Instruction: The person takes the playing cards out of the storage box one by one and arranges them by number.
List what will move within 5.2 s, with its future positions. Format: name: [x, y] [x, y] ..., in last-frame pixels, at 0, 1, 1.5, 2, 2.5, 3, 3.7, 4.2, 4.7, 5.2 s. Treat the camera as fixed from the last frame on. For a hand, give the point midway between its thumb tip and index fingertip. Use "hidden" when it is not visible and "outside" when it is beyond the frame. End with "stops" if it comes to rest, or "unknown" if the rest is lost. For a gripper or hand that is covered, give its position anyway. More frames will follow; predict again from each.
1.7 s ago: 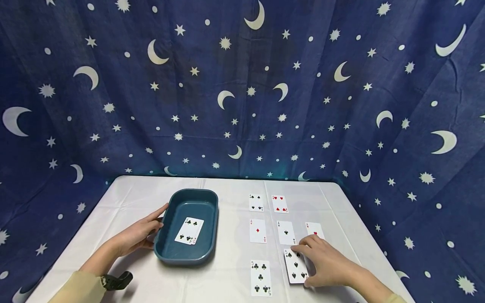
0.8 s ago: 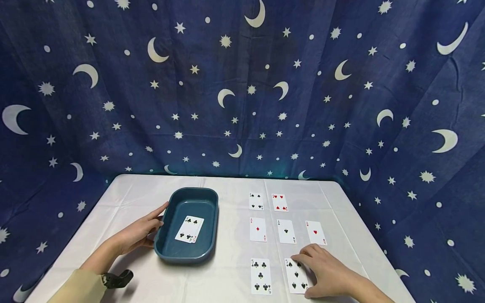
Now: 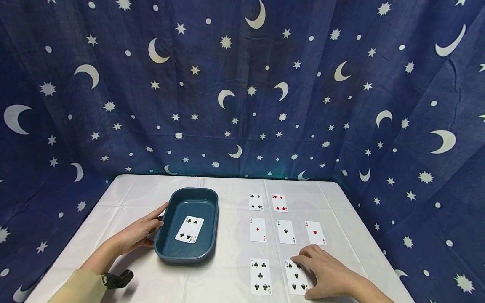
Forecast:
four of clubs playing card: [189, 230] [189, 230] [189, 230] [189, 230] [189, 230] [189, 230] [188, 229] [188, 228] [188, 223] [192, 216]
right hand: [301, 280] [298, 273] [266, 241] [216, 224] [191, 226] [189, 230] [191, 231] [190, 231] [188, 225] [194, 217]

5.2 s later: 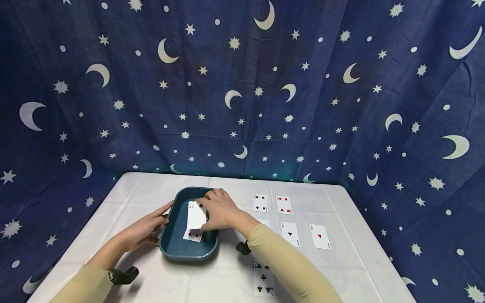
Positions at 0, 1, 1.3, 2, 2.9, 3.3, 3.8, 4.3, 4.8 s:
four of clubs playing card: [197, 215] [242, 204] [267, 202] [303, 201] [312, 208] stops
right hand: [199, 216] [244, 205] [270, 203] [306, 203] [316, 210] [316, 209] [316, 209] [312, 205] [287, 200]

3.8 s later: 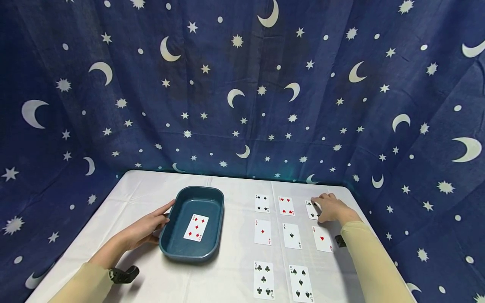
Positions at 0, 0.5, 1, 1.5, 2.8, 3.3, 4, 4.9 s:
right hand: [319, 211] [315, 206] [290, 202] [256, 207] [195, 229] stops

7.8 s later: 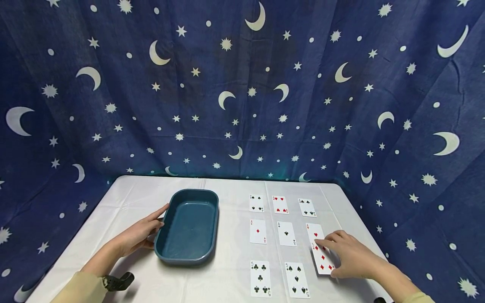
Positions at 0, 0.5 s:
five of diamonds playing card: [324, 259] [330, 272]
right hand: [326, 259] [331, 275]

